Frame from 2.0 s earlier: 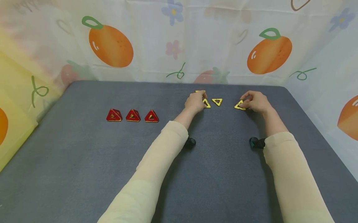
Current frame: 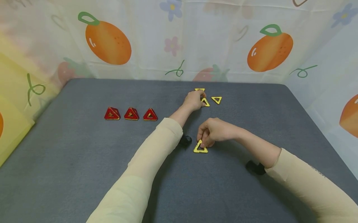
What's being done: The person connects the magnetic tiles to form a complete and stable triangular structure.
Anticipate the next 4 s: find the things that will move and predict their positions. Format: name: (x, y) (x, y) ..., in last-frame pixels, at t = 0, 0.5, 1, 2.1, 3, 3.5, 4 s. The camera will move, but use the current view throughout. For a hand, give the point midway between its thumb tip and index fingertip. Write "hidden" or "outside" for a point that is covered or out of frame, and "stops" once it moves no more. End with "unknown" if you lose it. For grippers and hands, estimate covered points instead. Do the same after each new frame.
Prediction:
yellow and red triangular magnetic tile: (205, 103) (205, 103) (205, 103) (192, 117) (192, 140) (193, 142) (195, 144)
left hand: (203, 100) (203, 101) (202, 101) (191, 117) (190, 143) (191, 144) (193, 146)

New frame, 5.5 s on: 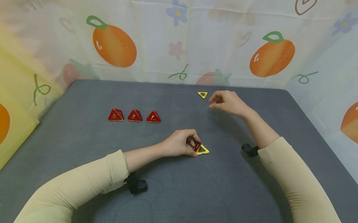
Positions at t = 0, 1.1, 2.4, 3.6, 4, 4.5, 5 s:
yellow and red triangular magnetic tile: (202, 95) (203, 95) (207, 89) (209, 141) (205, 144) (204, 146) (203, 147)
right hand: (206, 106) (201, 94) (206, 87) (206, 139) (202, 145) (200, 148) (199, 148)

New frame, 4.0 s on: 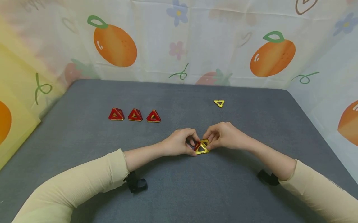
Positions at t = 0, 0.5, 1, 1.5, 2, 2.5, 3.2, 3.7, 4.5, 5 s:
right hand: (202, 144) (199, 147) (199, 147) (200, 148) (200, 146) (200, 146) (208, 127) (217, 101) stops

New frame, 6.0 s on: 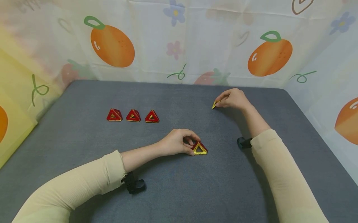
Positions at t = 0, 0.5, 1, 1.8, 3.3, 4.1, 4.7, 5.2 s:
yellow and red triangular magnetic tile: (215, 104) (215, 105) (207, 123) (200, 148) (199, 150) (199, 150) (195, 146) (185, 135)
left hand: (194, 147) (194, 148) (194, 147) (193, 148) (193, 150) (193, 151) (189, 145) (179, 133)
right hand: (213, 103) (213, 105) (204, 122) (196, 147) (201, 151) (201, 151) (195, 147) (185, 135)

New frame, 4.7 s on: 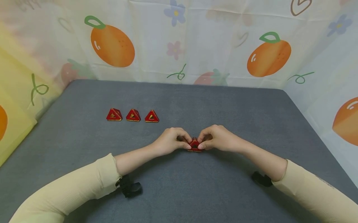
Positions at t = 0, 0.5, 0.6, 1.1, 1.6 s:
yellow and red triangular magnetic tile: (195, 146) (185, 134) (183, 130) (174, 115) hidden
left hand: (189, 145) (179, 133) (177, 129) (168, 113) unknown
right hand: (195, 147) (185, 134) (183, 130) (174, 115) unknown

